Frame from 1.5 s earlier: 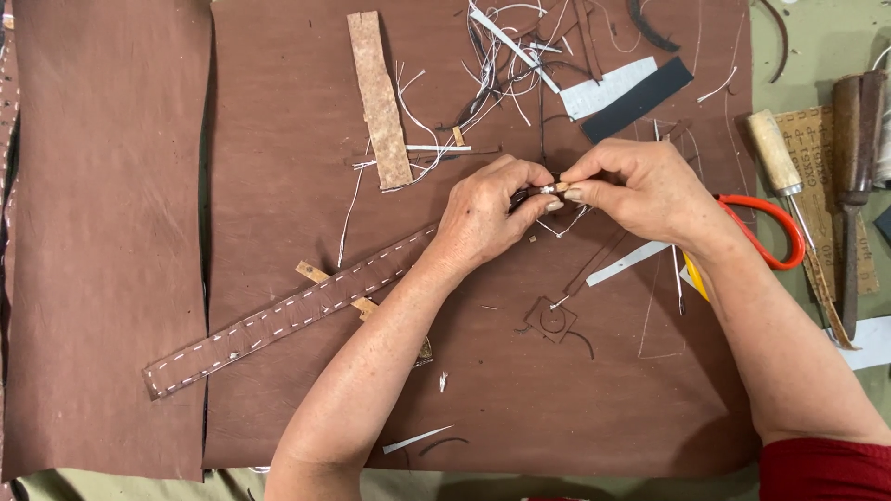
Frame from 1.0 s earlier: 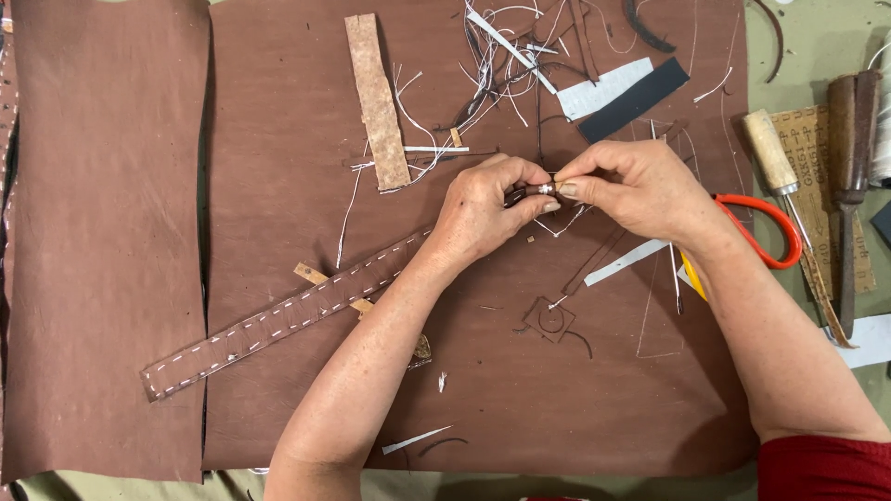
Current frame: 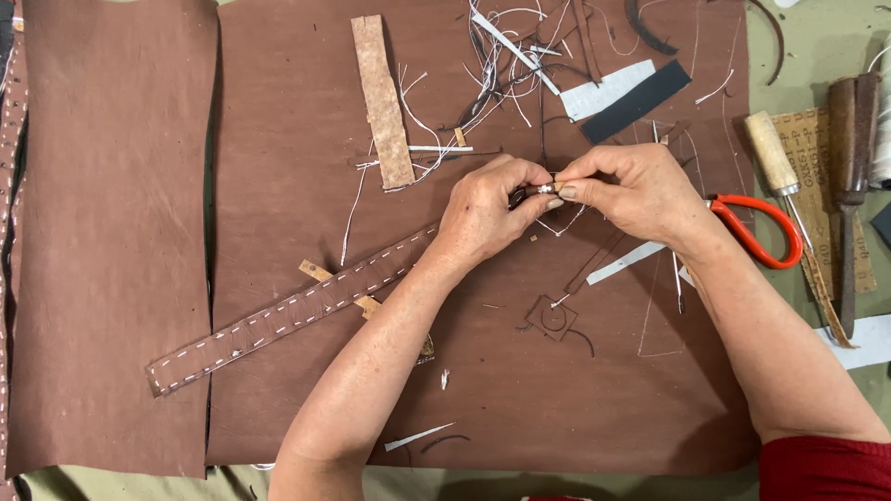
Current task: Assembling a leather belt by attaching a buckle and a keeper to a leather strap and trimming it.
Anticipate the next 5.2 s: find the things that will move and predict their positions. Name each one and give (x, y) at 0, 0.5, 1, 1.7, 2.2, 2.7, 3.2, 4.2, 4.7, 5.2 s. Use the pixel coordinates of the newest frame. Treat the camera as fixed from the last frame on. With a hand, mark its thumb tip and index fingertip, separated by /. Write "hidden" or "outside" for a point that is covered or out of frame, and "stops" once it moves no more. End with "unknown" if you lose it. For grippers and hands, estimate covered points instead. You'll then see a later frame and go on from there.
right hand: (562, 186)/(555, 177) (557, 191)/(551, 180) (564, 188)/(561, 178) (555, 190)/(555, 182) (565, 187)/(559, 175) (559, 192)/(556, 181) (556, 190)/(554, 181) (564, 191)/(558, 179) (557, 176)/(550, 163) (552, 167)/(551, 172)

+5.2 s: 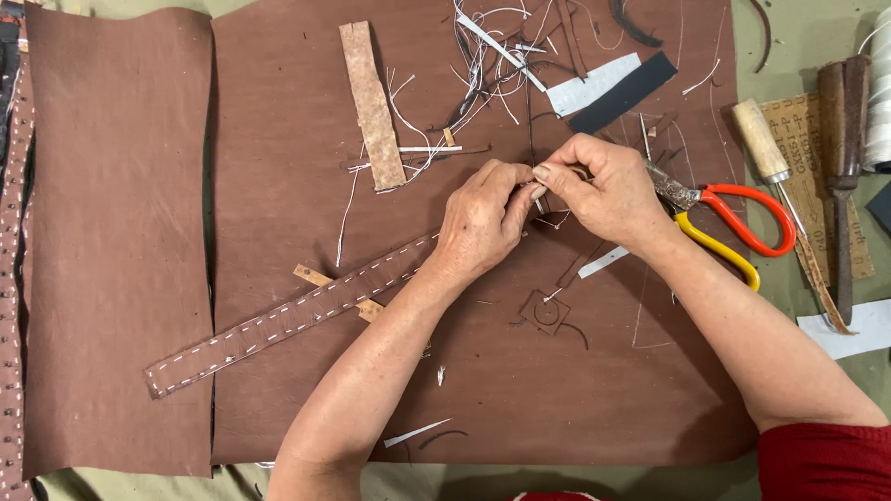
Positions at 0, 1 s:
thin tan leather strip: (554, 170) (556, 150)

